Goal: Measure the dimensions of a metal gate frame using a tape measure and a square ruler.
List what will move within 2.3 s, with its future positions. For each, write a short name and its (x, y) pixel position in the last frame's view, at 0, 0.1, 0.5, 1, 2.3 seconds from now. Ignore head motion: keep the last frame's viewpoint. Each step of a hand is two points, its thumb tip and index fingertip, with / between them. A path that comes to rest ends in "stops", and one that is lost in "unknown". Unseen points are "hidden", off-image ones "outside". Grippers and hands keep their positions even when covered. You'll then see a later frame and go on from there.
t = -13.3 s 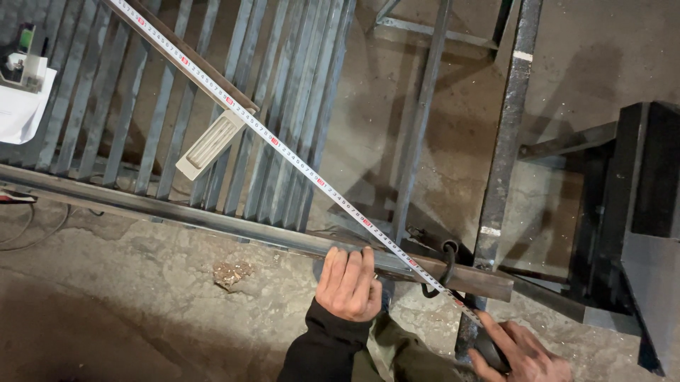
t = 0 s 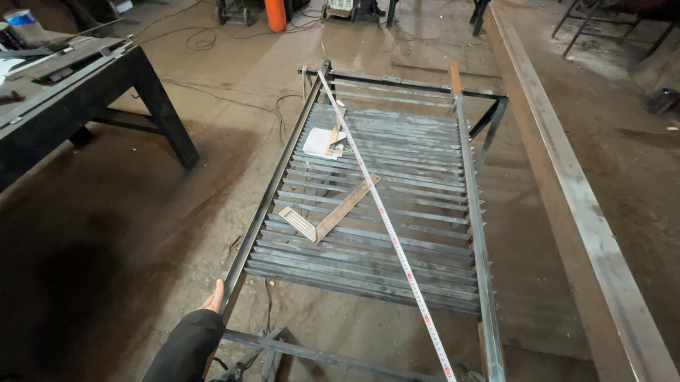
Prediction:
left hand: (220, 312)/(222, 280) (221, 314)/(221, 279) (219, 308)/(220, 283) (203, 288)/(203, 294) (223, 289)/(220, 287)

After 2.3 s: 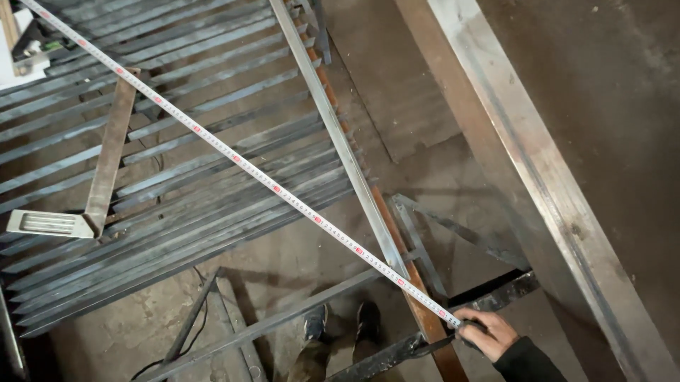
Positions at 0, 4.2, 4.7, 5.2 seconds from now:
right hand: (462, 329)/(454, 327) (466, 336)/(456, 332) (469, 330)/(461, 330) (470, 329)/(460, 311)

